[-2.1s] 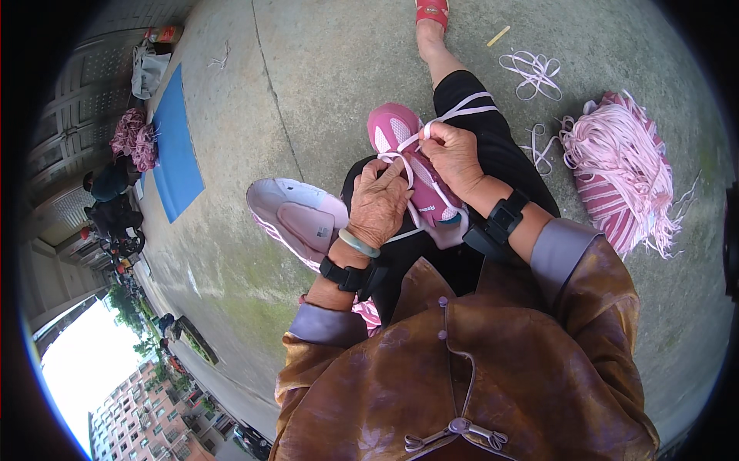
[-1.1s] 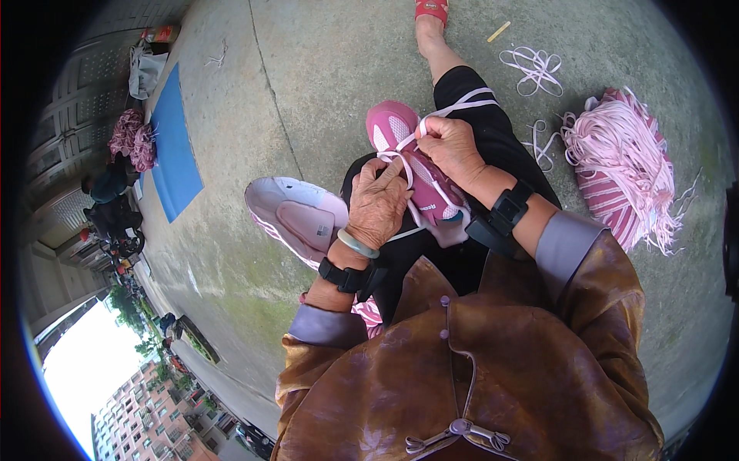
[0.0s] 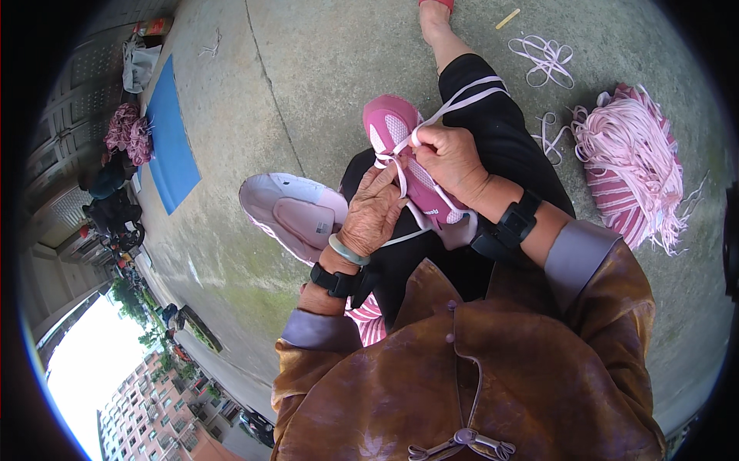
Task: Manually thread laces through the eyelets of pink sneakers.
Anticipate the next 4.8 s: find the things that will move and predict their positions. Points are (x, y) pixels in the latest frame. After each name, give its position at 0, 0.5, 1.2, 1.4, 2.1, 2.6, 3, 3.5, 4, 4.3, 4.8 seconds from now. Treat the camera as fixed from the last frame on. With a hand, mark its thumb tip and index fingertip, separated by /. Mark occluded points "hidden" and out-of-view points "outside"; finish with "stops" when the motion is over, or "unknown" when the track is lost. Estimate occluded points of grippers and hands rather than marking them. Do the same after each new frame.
pink sneaker upper: (418, 171) (418, 171) (439, 160) (438, 161) (441, 160) (441, 160) (428, 167) (432, 164) (431, 166) (433, 164) (428, 168)
pale pink shoelace: (397, 149) (402, 154) (428, 138) (427, 138) (430, 137) (431, 136) (420, 143) (416, 136) (413, 136) (416, 132) (411, 137)
left hand: (405, 199)/(401, 197) (348, 162)/(354, 170) (410, 151)/(416, 157) (412, 151)/(418, 154) (414, 151)/(420, 150) (414, 153)/(421, 151) (412, 153)/(418, 151) (409, 147)/(413, 144) (398, 140)/(403, 132) (411, 137)/(409, 138) (428, 167)/(400, 139)
right hand: (419, 142)/(418, 142) (422, 149)/(430, 139) (459, 143)/(462, 130) (458, 144)/(460, 124) (463, 140)/(465, 127) (461, 142)/(460, 125) (438, 166)/(420, 152) (441, 153)/(424, 133) stops

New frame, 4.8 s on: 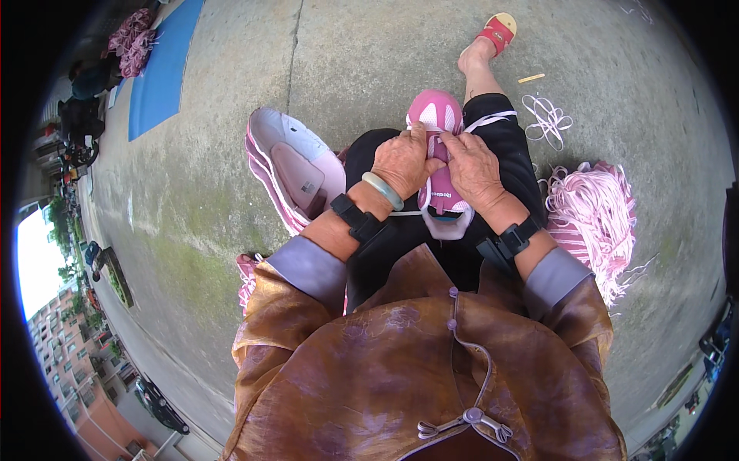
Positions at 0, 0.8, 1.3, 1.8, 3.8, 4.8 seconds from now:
left hand: (439, 164)/(424, 132) (419, 158)/(409, 143) (413, 158)/(405, 140) (409, 159)/(419, 137) (420, 140)/(424, 134) (425, 148)/(422, 135)
right hand: (454, 156)/(446, 136) (429, 152)/(438, 130) (429, 153)/(439, 136) (435, 151)/(440, 134) (464, 184)/(474, 184) (578, 309)/(580, 304)

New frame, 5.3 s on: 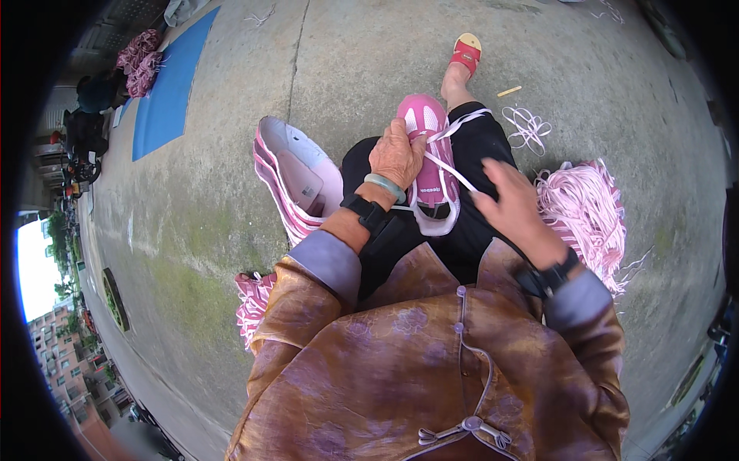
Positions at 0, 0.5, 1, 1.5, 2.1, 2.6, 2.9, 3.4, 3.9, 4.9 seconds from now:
pale pink shoelace: (431, 142) (435, 142) (436, 145) (444, 150) (423, 145) (420, 144) (420, 146) (424, 144) (403, 157) (569, 184)
left hand: (423, 141)/(403, 127) (440, 155)/(401, 102) (427, 155)/(418, 114) (429, 151)/(426, 149) (240, 225)/(247, 227) (159, 313)/(164, 310) (139, 297)/(144, 284) (127, 309)/(133, 307) (148, 380)/(151, 381) (258, 103)/(259, 88)
right hand: (480, 197)/(490, 167) (447, 167)/(452, 134) (455, 160)/(449, 143) (448, 159)/(441, 153) (444, 163)/(452, 150) (434, 132)/(434, 127) (433, 139)/(435, 132) (444, 92)/(440, 95) (434, 139)/(428, 134) unknown

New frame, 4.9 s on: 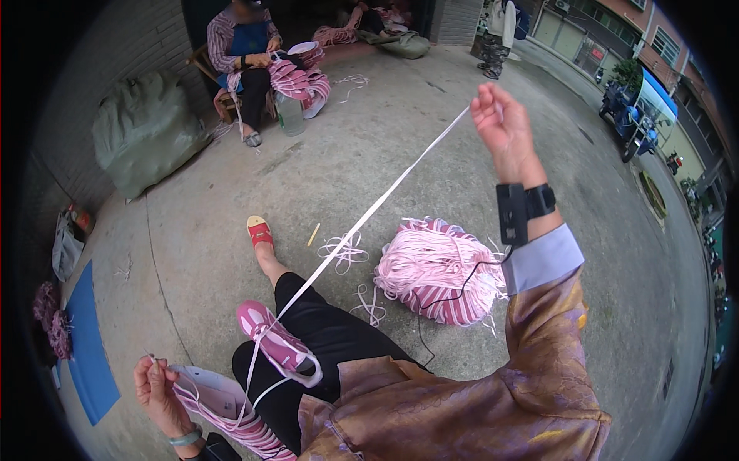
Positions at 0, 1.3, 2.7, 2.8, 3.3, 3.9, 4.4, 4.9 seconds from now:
pink sneaker upper: (277, 342) (277, 342) (273, 338) (272, 341) (272, 341) (259, 348) (259, 348) (271, 348)
pale pink shoelace: (266, 330) (245, 338) (250, 342) (246, 345) (230, 349) (247, 344) (261, 338) (268, 339)
left hand: (152, 368)/(148, 359) (248, 338)/(228, 325) (327, 366)/(329, 367) (315, 359)/(320, 358) (310, 389)/(304, 389) (302, 399)/(301, 389) (201, 445)/(208, 448) (264, 358)/(258, 345)
right hand: (489, 87)/(483, 83) (244, 329)/(251, 329) (251, 323)/(261, 298) (251, 326)/(259, 301) (253, 323)/(261, 307) (288, 354)/(284, 346) (390, 267)/(397, 262) (283, 334)/(280, 326)

